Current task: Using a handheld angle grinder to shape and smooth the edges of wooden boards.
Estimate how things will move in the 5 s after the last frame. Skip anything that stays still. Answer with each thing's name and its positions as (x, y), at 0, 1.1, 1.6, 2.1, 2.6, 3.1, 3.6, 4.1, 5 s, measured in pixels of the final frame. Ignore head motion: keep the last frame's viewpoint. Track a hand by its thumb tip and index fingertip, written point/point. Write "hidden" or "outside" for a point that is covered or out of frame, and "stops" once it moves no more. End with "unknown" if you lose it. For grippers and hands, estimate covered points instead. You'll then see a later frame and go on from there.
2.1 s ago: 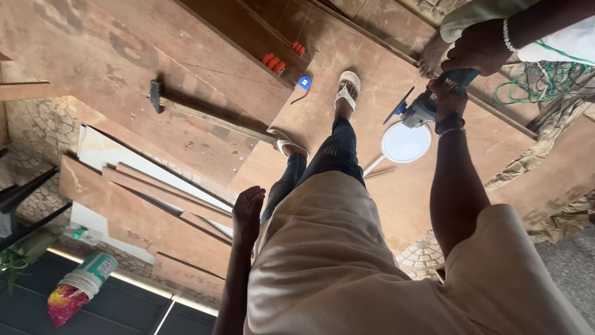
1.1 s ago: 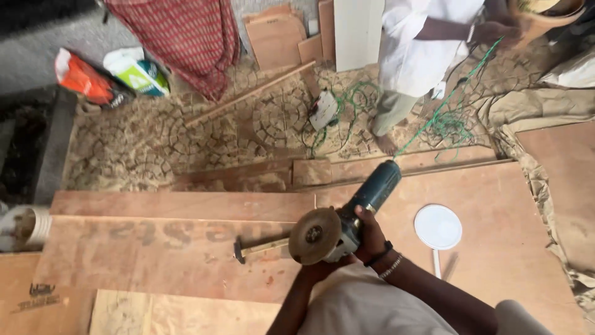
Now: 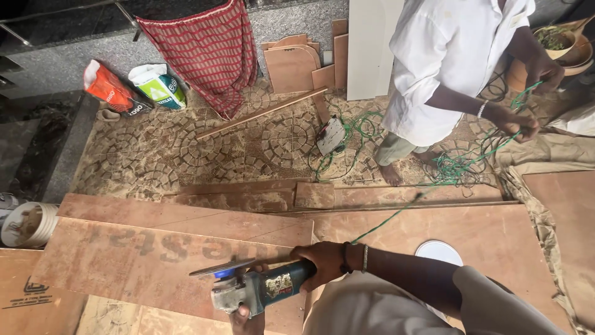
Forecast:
teal angle grinder: (260, 287) outside outside outside outside outside outside outside outside
green power cord: (418, 195) (418, 195) (447, 295) (467, 297) outside outside outside outside outside
right hand: (306, 294)/(293, 261) outside (425, 295)/(422, 276) (462, 302)/(463, 320) outside outside outside outside outside

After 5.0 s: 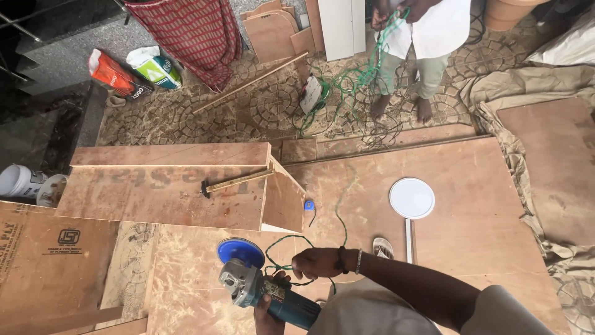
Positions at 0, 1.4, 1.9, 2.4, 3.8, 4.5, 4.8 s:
teal angle grinder: (262, 290) (263, 296) (259, 304) outside (136, 333) (101, 225) (119, 201)
green power cord: (321, 249) (395, 248) (373, 242) (352, 276) (208, 174) stops
wooden-handled hammer: (236, 181) (236, 181) (236, 181) (236, 181) (235, 183) (164, 192) (132, 181)
left hand: (268, 295)/(270, 275) (264, 297)/(268, 284) (263, 306)/(265, 289) outside/(241, 319) (134, 330)/(139, 320) (118, 211)/(128, 202) (130, 195)/(139, 188)
right hand: (293, 266)/(301, 275) (397, 250)/(404, 255) (376, 244)/(382, 243) (362, 256)/(365, 251) (241, 191)/(241, 175) (179, 192)/(184, 190) (128, 206)/(136, 202)

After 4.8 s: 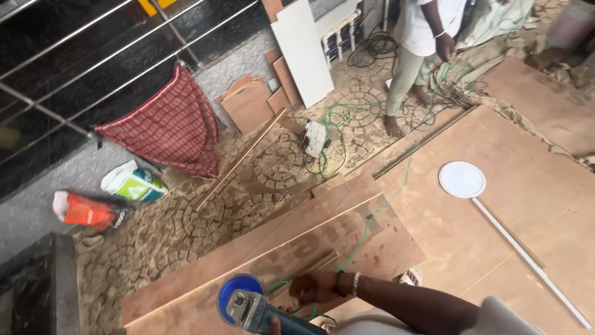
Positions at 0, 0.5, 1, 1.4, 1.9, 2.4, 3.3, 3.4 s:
teal angle grinder: (262, 315) (307, 254) (310, 239) (309, 228) (308, 227) (310, 225) (309, 227) (305, 232)
left hand: (276, 297)/(271, 287) (311, 253)/(310, 248) (320, 230)/(299, 237) (322, 238)/(299, 235) (323, 238)/(300, 234) (324, 237)/(301, 233) (323, 239)/(301, 235) (322, 243)/(299, 239)
right hand: (299, 305)/(295, 299) (336, 283)/(326, 264) (343, 280)/(337, 260) (357, 263)/(357, 258) (381, 215)/(392, 202) (382, 229)/(400, 206) (371, 184)/(368, 184) (413, 157)/(406, 167)

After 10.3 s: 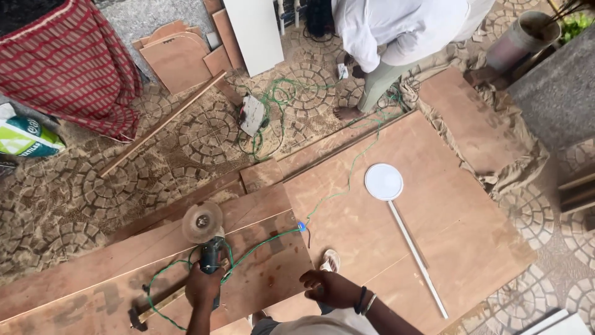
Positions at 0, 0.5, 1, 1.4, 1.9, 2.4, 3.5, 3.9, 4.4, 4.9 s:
teal angle grinder: (206, 244) (337, 266) (407, 258) (427, 189) (423, 143) (422, 137) (371, 198) (352, 193) (336, 192) (335, 193)
green power cord: (284, 234) (284, 234) (284, 234) (284, 234) (307, 253) (342, 258) (357, 154) stops
left hand: (225, 269)/(207, 265) (353, 300)/(334, 276) (429, 310)/(397, 283) (452, 240)/(415, 223) (392, 270)/(376, 270) (398, 333)/outside (404, 215)/(377, 220) (378, 204)/(366, 213) (362, 203)/(355, 213) (358, 201)/(356, 212)
right hand: (311, 290)/(305, 278) (341, 275)/(321, 267) (419, 250)/(396, 244) (444, 183)/(416, 189) (437, 129)/(411, 139) (436, 120)/(414, 134) (368, 181)/(362, 197) (343, 175)/(339, 191) (332, 178)/(329, 190) (330, 180)/(328, 190)

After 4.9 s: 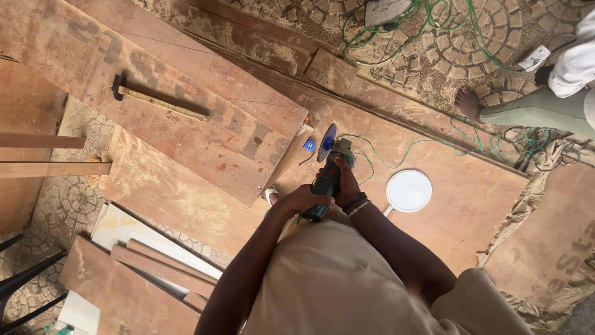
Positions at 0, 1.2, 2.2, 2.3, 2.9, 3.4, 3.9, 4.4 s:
teal angle grinder: (327, 173) (302, 169) (300, 160) (300, 160) (295, 169) (294, 173) (291, 173) (295, 168)
left hand: (330, 202)/(323, 204) (308, 198)/(298, 198) (303, 187)/(294, 189) (303, 188)/(294, 189) (297, 198)/(290, 199) (296, 201)/(286, 203) (291, 203)/(283, 202) (297, 197)/(285, 198)
right hand: (336, 159)/(329, 163) (313, 147)/(297, 159) (313, 141)/(299, 150) (312, 140)/(299, 149) (306, 151)/(294, 161) (304, 155)/(292, 165) (301, 157)/(287, 167) (306, 151)/(293, 160)

